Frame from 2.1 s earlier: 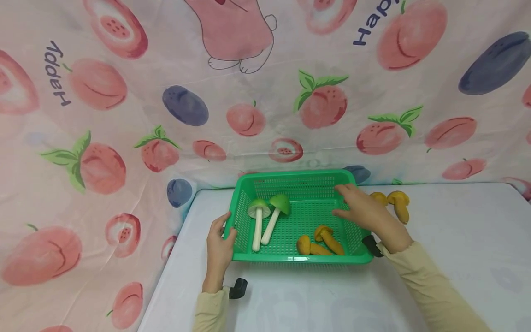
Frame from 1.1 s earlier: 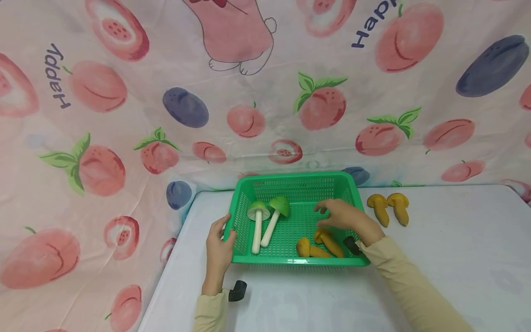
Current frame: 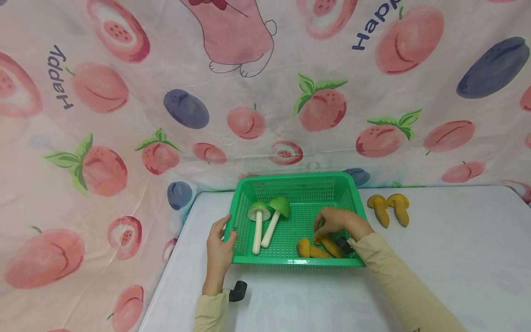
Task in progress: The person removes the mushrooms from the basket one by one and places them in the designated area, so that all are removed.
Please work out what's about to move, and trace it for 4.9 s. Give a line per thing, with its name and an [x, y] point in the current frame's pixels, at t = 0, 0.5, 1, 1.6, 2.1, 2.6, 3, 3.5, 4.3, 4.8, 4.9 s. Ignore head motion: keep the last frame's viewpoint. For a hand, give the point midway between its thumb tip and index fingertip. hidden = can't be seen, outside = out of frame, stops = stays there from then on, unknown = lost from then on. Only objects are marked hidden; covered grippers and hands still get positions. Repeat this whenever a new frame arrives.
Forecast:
yellow toy mushroom: [329, 243] [329, 243] [328, 236] [334, 229] [342, 222] [349, 216] [353, 210] [363, 208] [381, 208] [396, 211] [399, 211]
right hand: [315, 234] [315, 233] [316, 225] [322, 219] [333, 211] [343, 205] [350, 197] [360, 194] [377, 194] [392, 198] [393, 198]

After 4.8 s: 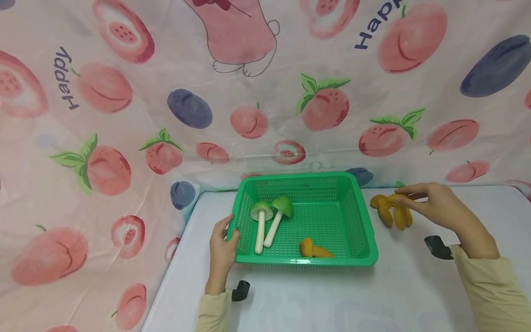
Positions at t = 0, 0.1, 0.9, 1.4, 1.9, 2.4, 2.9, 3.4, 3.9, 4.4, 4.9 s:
yellow toy mushroom: [399, 210] [402, 211] [422, 211] stops
right hand: [395, 198] [396, 198] [417, 200] [420, 198] stops

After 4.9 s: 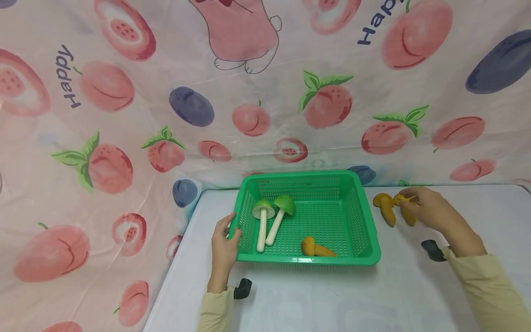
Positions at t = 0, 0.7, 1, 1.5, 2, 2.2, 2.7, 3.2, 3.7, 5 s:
right hand: [400, 200] [373, 199] [364, 200] [348, 203] [333, 206] [327, 208] [316, 213] [310, 220] [306, 229] [306, 245]

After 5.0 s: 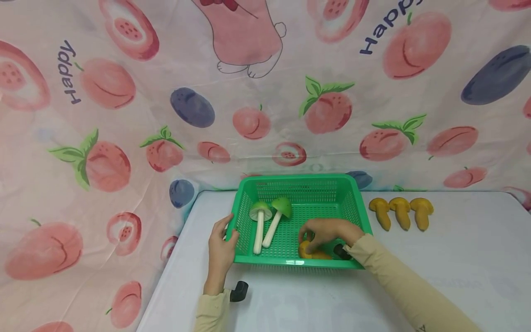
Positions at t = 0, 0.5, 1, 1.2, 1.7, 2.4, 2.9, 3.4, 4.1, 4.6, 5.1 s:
yellow toy mushroom: [314, 252] [313, 248] [312, 240] [314, 238] [320, 231] [337, 223] [347, 219] [359, 215] [379, 217] [394, 219] [408, 218]
right hand: [303, 248] [302, 242] [303, 232] [304, 229] [311, 223] [330, 215] [341, 211] [354, 206] [375, 207] [391, 209] [405, 209]

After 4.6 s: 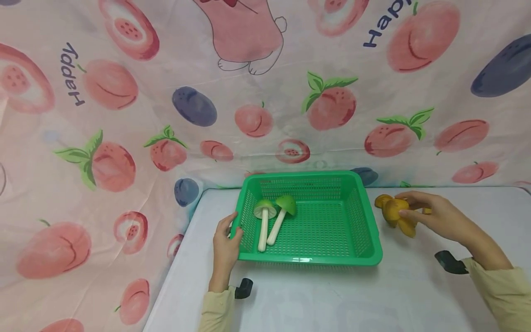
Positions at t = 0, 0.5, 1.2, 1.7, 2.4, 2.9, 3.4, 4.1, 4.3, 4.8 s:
yellow toy mushroom: [400, 217] [417, 213] [436, 210] [445, 208] [455, 211] [456, 214] [454, 213] [452, 214] [460, 216] [460, 216]
right hand: [398, 206] [412, 205] [434, 199] [449, 194] [460, 199] stops

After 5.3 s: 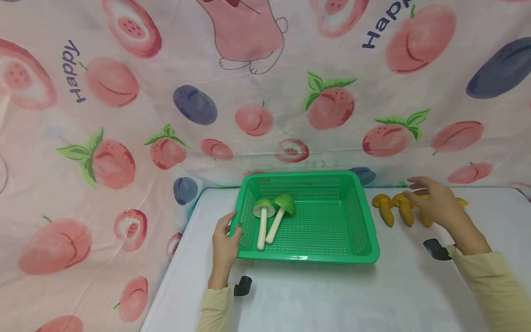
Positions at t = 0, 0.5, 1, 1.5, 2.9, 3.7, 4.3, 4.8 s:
right hand: [405, 187] [382, 190] [365, 193] [347, 192] [316, 199] [302, 202] [289, 211] [286, 214]

